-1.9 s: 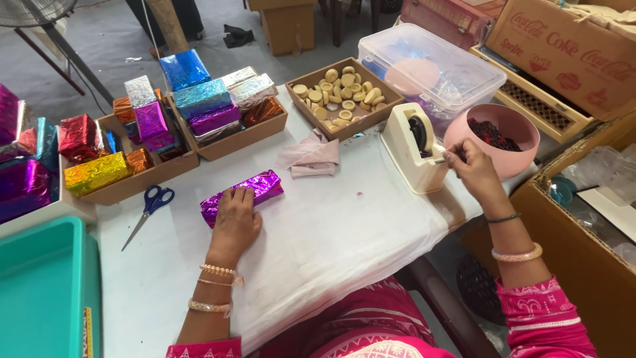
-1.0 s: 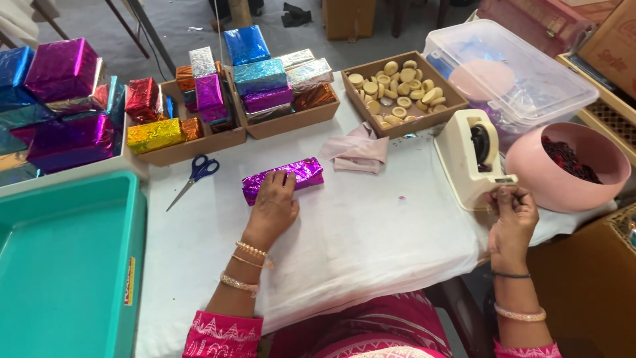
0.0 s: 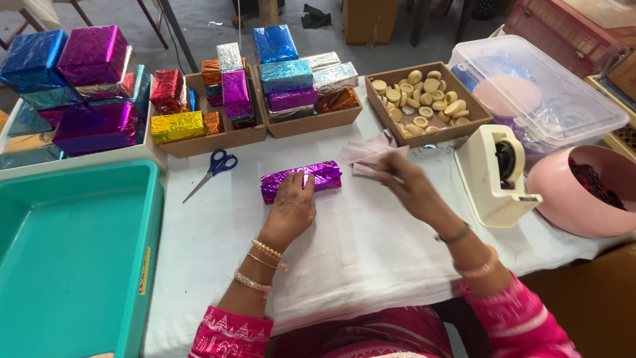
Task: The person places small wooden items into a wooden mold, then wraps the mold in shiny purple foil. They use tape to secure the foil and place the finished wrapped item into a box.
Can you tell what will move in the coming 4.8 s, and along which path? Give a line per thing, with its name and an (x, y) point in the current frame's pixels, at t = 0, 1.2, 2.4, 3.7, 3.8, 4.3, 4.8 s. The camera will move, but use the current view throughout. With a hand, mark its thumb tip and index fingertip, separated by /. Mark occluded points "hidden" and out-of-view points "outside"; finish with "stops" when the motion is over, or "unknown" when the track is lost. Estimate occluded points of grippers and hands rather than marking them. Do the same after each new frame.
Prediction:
purple foil-wrapped wooden mold: (301, 181) (301, 184) (300, 183) (300, 171) (294, 162) (292, 154) (291, 165)
left hand: (308, 203)/(309, 174) (307, 205)/(311, 178) (307, 211)/(313, 180) (299, 191)/(284, 167) (297, 184)/(278, 160) (304, 170)/(272, 150) (291, 148)/(285, 137)
right hand: (380, 176)/(385, 171) (307, 170)/(309, 174) (311, 168)/(310, 160) (315, 136)/(308, 143) (317, 134)/(306, 135) (296, 153)/(291, 122) (299, 162)/(290, 136)

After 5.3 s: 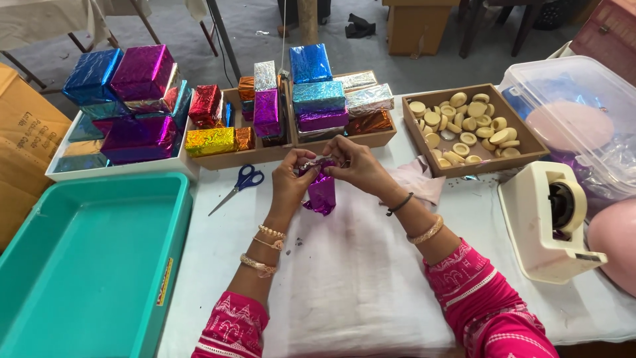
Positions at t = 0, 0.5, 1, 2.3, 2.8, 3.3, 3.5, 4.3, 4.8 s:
left hand: (319, 169)/(315, 158) (314, 164)/(314, 157) (311, 173)/(298, 172) (319, 165)/(317, 154) (309, 179)/(292, 178) (312, 174)/(309, 171) (314, 172)/(308, 171) (326, 190)/(319, 174) (325, 190)/(320, 172)
right hand: (325, 171)/(327, 154) (319, 169)/(323, 156) (320, 171)/(318, 160) (321, 171)/(324, 156) (326, 173)/(316, 159) (323, 173)/(319, 157) (326, 171)/(317, 155) (318, 162)/(313, 158) (324, 158)/(318, 150)

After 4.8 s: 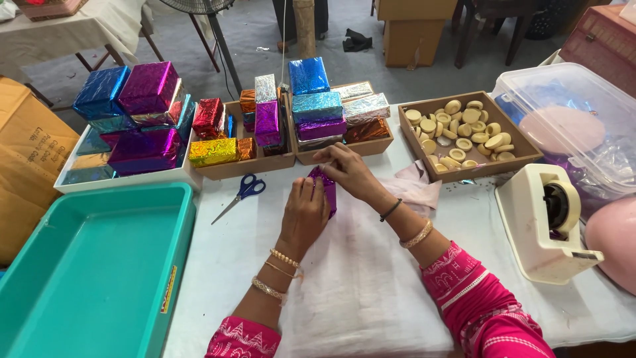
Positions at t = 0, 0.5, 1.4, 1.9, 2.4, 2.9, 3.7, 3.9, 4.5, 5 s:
left hand: (324, 196)/(319, 179) (325, 198)/(318, 180) (319, 195)/(314, 166) (320, 192)/(318, 175) stops
right hand: (323, 166)/(317, 158) (322, 180)/(317, 175) (325, 187)/(319, 179) (322, 186)/(323, 182) (323, 183)/(325, 176) (370, 144)/(377, 138) (610, 227)/(618, 228) (591, 232)/(597, 234) (572, 234)/(571, 234) (591, 228)/(589, 230)

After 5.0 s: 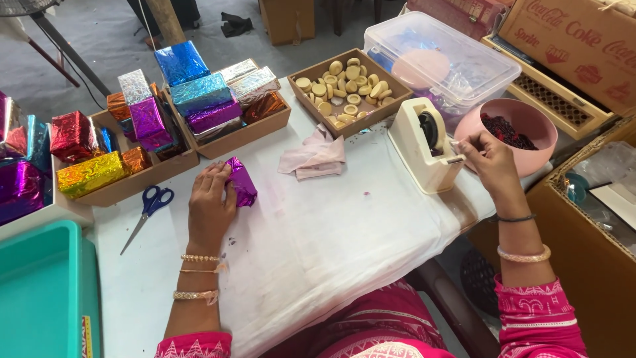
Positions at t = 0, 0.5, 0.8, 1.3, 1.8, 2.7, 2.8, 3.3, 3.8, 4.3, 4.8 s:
purple foil-wrapped wooden mold: (238, 182) (240, 183) (239, 183) (240, 181) (237, 182) (242, 189) (243, 189) (242, 187) (236, 184) (225, 164) (231, 162)
left hand: (230, 183)/(229, 166) (231, 184)/(230, 167) (231, 185)/(230, 169) (230, 183)/(229, 167) (231, 182)/(228, 167) (234, 184)/(230, 177) (234, 184)/(230, 178) (235, 183)/(230, 179) (244, 186)/(218, 158) (213, 173)/(181, 155) (220, 182)/(202, 167)
right hand: (462, 143)/(461, 146) (463, 163)/(475, 155) (460, 167)/(468, 165) (459, 167)/(461, 167) (444, 187)/(449, 188) (231, 168)/(237, 159) (233, 167)/(238, 160) (237, 171)/(237, 156) (243, 173)/(238, 159) (258, 149)/(258, 145) (242, 167)/(238, 158)

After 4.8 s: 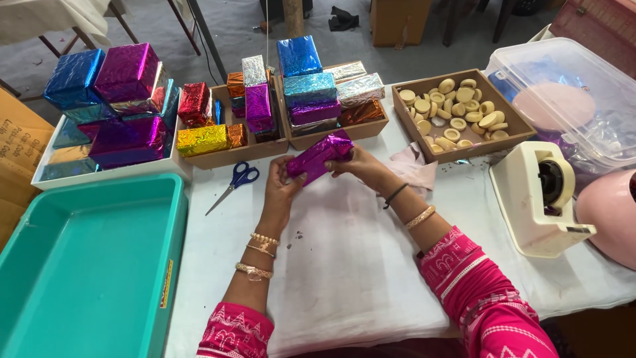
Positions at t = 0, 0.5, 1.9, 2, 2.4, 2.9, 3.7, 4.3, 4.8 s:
purple foil-wrapped wooden mold: (318, 158) (319, 176) (321, 185) stops
left hand: (304, 175)/(291, 157) (321, 183)/(312, 165) (320, 183)/(318, 171) (320, 182)/(318, 172) (318, 185)/(316, 171) (318, 181)/(318, 172) (318, 177)/(319, 171) (319, 180)/(317, 172) (319, 188)/(315, 164)
right hand: (327, 166)/(325, 156) (324, 182)/(323, 156) (324, 165)/(326, 160) (324, 165)/(326, 160) (324, 165)/(326, 160) (323, 165)/(325, 162) stops

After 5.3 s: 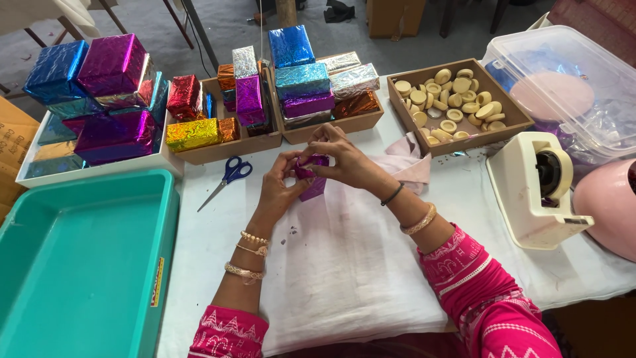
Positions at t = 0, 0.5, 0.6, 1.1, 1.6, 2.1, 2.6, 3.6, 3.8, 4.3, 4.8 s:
left hand: (312, 179)/(305, 154) (314, 181)/(306, 155) (315, 180)/(308, 155) (315, 180)/(307, 157) (315, 179)/(310, 160) (316, 178)/(310, 162) (316, 179)/(310, 164) (313, 177)/(304, 155) (314, 178)/(303, 155) (310, 174)/(305, 163) (307, 170)/(300, 167)
right hand: (311, 172)/(303, 159) (310, 170)/(307, 160) (309, 174)/(302, 163) (309, 164)/(310, 154) (310, 164)/(309, 152) (310, 164)/(309, 154) (311, 159)/(311, 149) (301, 170)/(306, 158) (306, 156)/(315, 152) (308, 161)/(313, 143) (315, 158)/(310, 138)

